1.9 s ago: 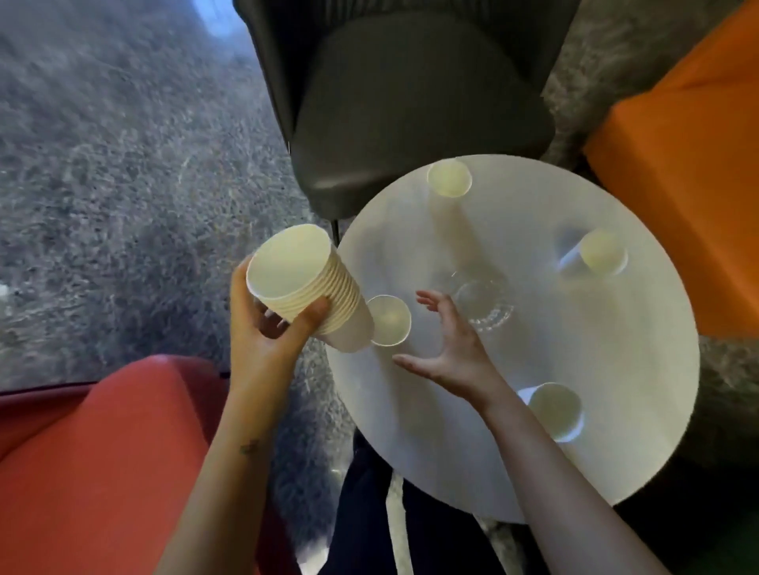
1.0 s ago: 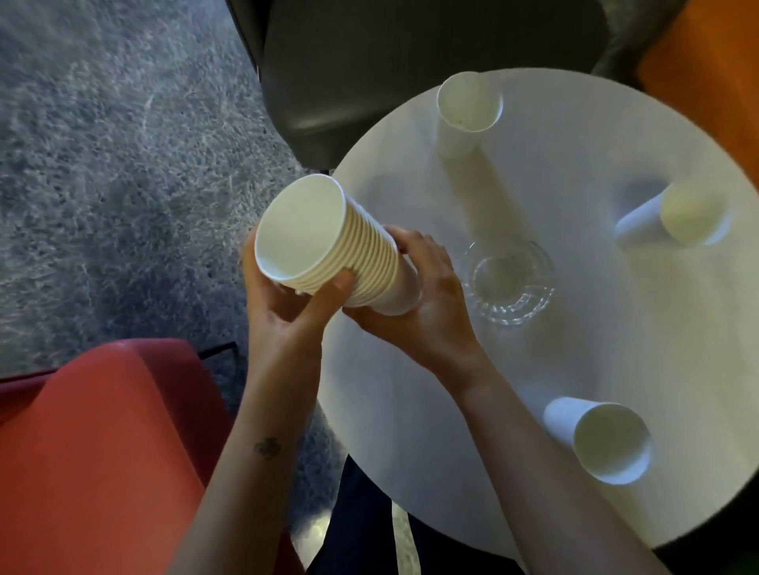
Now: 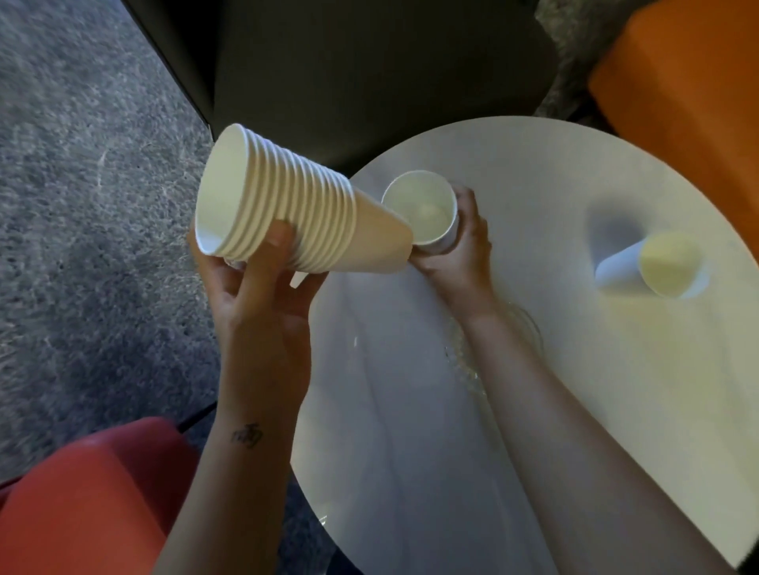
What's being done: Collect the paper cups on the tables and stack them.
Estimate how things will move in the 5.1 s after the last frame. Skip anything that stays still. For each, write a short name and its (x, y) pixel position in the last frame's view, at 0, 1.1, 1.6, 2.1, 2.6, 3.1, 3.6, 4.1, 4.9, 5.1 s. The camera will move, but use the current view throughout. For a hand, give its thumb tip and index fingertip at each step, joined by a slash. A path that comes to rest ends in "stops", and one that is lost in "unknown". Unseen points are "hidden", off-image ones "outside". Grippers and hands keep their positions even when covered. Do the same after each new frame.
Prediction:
stack of white paper cups: (296, 207) (595, 302) (586, 288) (647, 282) (596, 366) (521, 543) outside hidden hidden hidden
white paper cup: (655, 266) (655, 266) (652, 258) (648, 316) hidden hidden hidden hidden hidden hidden
white paper cup: (620, 521) (620, 521) (620, 521) (620, 521) (620, 521) (627, 548) outside hidden hidden hidden
left hand: (289, 232)/(237, 187) (621, 332)/(528, 255) (592, 302)/(535, 254) (682, 312)/(595, 243) (602, 398)/(551, 335) (538, 574)/(493, 502) outside unknown
right hand: (394, 244)/(437, 191) (633, 351)/(698, 291) (610, 280)/(666, 240) (594, 336)/(625, 275) (618, 417)/(632, 357) (585, 552)/(616, 485) outside/(578, 540) unknown

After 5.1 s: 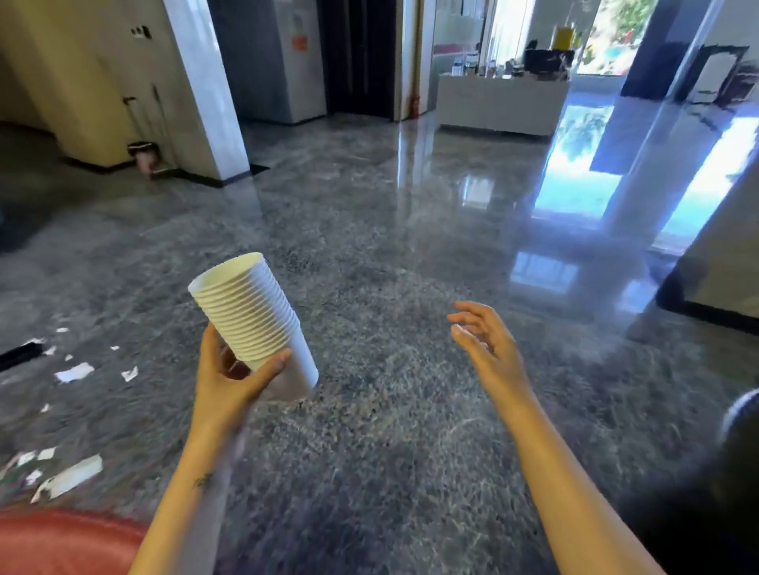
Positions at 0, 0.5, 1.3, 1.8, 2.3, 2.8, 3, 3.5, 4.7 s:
stack of white paper cups: (257, 326) (172, 248) (101, 168) (75, 154) (75, 131) (57, 112) (53, 111) (83, 102) (110, 108)
left hand: (285, 361)/(252, 313) (208, 231)/(162, 211) (131, 138)/(97, 126) (98, 125)/(68, 118) (82, 107)/(65, 100) (57, 89)/(42, 81) (48, 88)/(36, 84) (38, 88)/(30, 80) (67, 86)/(67, 84)
right hand: (446, 331)/(450, 311) (268, 202)/(266, 197) (181, 126)/(177, 127) (134, 119)/(132, 120) (115, 115)/(112, 109) (56, 90)/(54, 87) (43, 92)/(42, 88) (61, 87)/(65, 84) (88, 94)/(93, 89)

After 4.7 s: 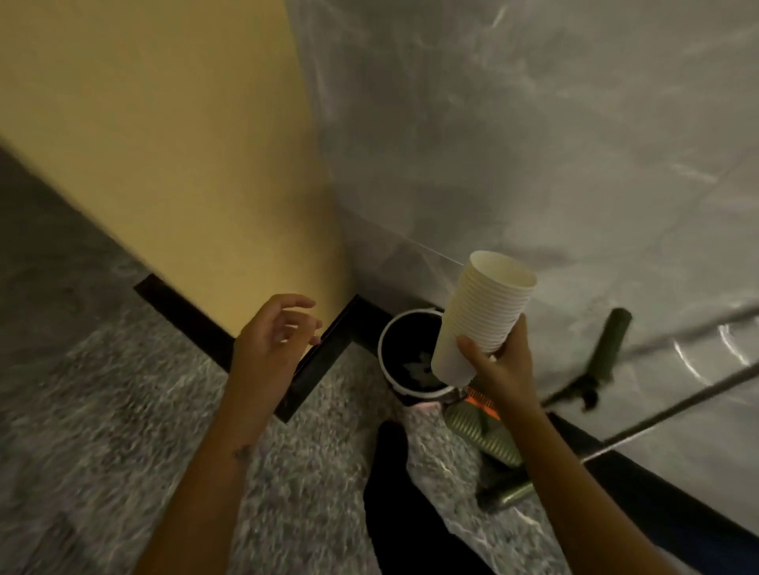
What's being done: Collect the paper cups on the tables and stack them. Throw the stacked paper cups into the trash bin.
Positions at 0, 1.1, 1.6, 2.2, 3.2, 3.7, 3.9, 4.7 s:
stack of white paper cups: (482, 318) (417, 356) (417, 356) (417, 356) hidden hidden hidden hidden
broom with orange-tipped handle: (634, 429) (634, 429) (634, 429) (634, 429) (634, 429) (675, 421) (677, 436) (666, 507)
left hand: (313, 316)/(318, 306) (380, 282)/(383, 275) (418, 210)/(423, 202) (574, 185)/(591, 168) (648, 290)/(675, 279) (644, 276)/(668, 264) (655, 287)/(676, 276) (681, 315)/(698, 314)
right hand: (455, 337)/(494, 297) (411, 326)/(440, 318) (445, 264)/(479, 251) (632, 209)/(725, 201) outside outside outside outside

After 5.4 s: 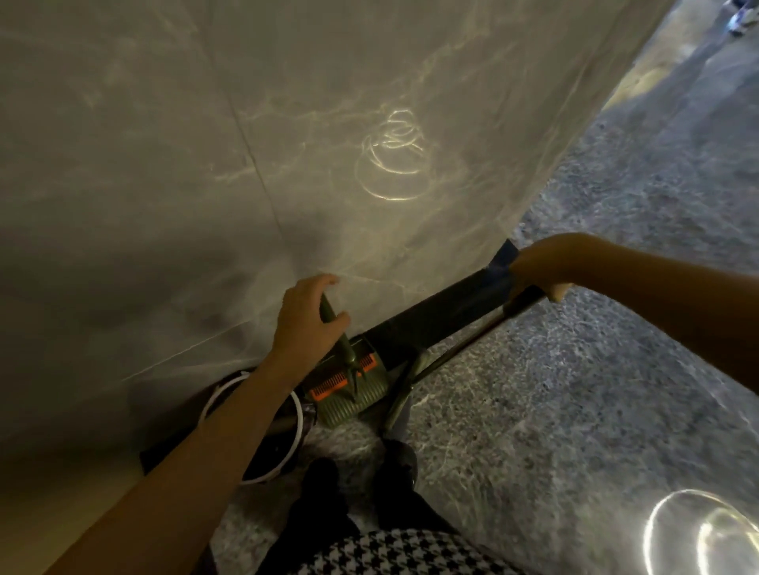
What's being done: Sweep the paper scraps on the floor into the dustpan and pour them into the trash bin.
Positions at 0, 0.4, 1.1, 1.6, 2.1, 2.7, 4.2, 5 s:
broom with orange-tipped handle: (457, 350) (460, 365) (550, 447) (603, 574) outside outside outside outside
green dustpan with orange comb: (347, 385) (352, 390) (372, 403) (444, 413) (552, 479) (665, 493) outside outside
left hand: (345, 314)/(340, 280) (351, 331)/(293, 294) (390, 357)/(389, 307) (521, 443)/(566, 412) (714, 535)/outside outside outside outside
right hand: (556, 295)/(513, 293) (554, 332)/(518, 320) (744, 534)/(666, 484) outside outside outside outside outside

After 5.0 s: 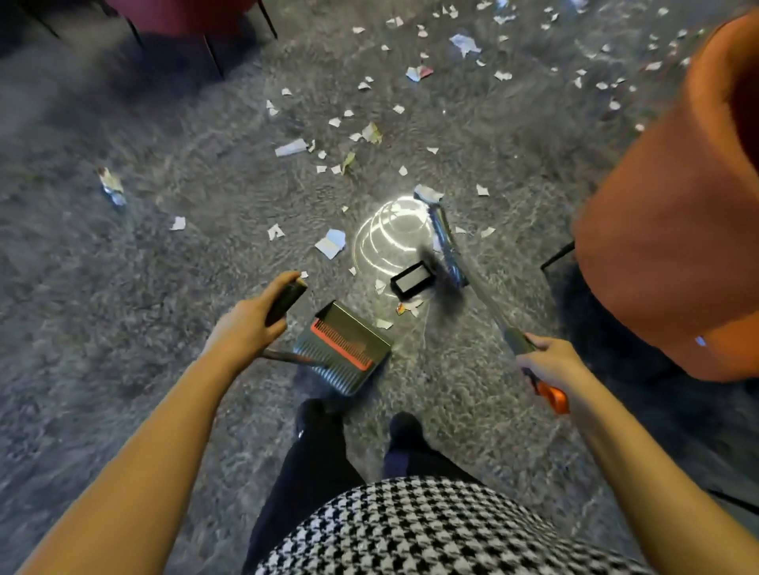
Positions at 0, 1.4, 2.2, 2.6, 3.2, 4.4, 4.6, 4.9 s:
broom with orange-tipped handle: (489, 303) (391, 255) (382, 275) (356, 285) (372, 285) (352, 291) (348, 291) (328, 297)
green dustpan with orange comb: (342, 347) (267, 234) (296, 237) (292, 240) (287, 245) (284, 253) stops
small black plastic tray: (413, 280) (413, 280) (354, 226) (314, 231) (297, 228) (290, 232) (288, 233) (285, 228)
bunch of small paper scraps: (406, 307) (406, 307) (406, 307) (327, 247) (319, 256) (293, 263) stops
left hand: (280, 317)/(293, 267) (262, 193)/(288, 164) (289, 191)/(314, 165) (286, 194)/(312, 165) (286, 196)/(312, 167) (285, 201)/(311, 169) (286, 201)/(312, 170) (279, 198)/(304, 166)
right hand: (514, 368)/(515, 341) (384, 290)/(395, 293) (371, 329)/(392, 309) (357, 344)/(374, 318) (370, 346)/(393, 315) (345, 357)/(369, 323) (342, 345)/(358, 319) (329, 356)/(347, 325)

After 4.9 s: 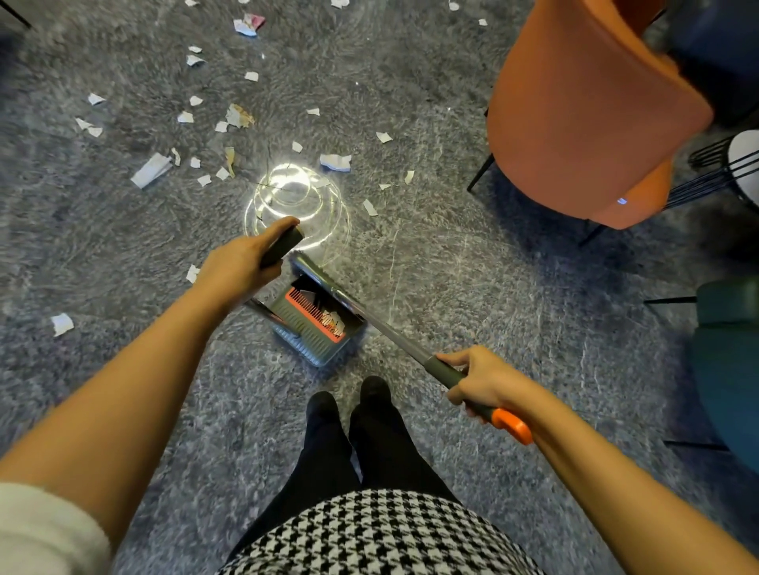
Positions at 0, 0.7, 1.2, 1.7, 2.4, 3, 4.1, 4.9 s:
broom with orange-tipped handle: (397, 339) (357, 289) (289, 314) (247, 310) (213, 330) (220, 384) (237, 387) (247, 354)
green dustpan with orange comb: (315, 320) (255, 341) (167, 378) (89, 381) (84, 376) (99, 384) (101, 387) (107, 385)
small black plastic tray: (307, 292) (238, 319) (152, 354) (78, 356) (74, 351) (90, 356) (93, 359) (100, 357)
large white paper scrap: hidden (261, 260) (261, 260) (261, 260) (103, 301) hidden hidden (108, 343)
bunch of small paper scraps: (333, 322) (277, 335) (189, 371) (112, 377) (110, 374) (121, 381) stops
left hand: (279, 262)/(291, 212) (163, 326)/(149, 269) (74, 360)/(56, 298) (18, 344)/(12, 284) (33, 329)/(27, 270) (37, 331)/(30, 272) (38, 332)/(31, 273) (27, 339)/(18, 279)
right hand: (449, 398)/(432, 355) (407, 329)/(390, 313) (334, 356)/(333, 336) (277, 372)/(284, 345) (249, 384)/(264, 363) (281, 433)/(267, 389) (302, 437)/(285, 403) (304, 406)/(301, 383)

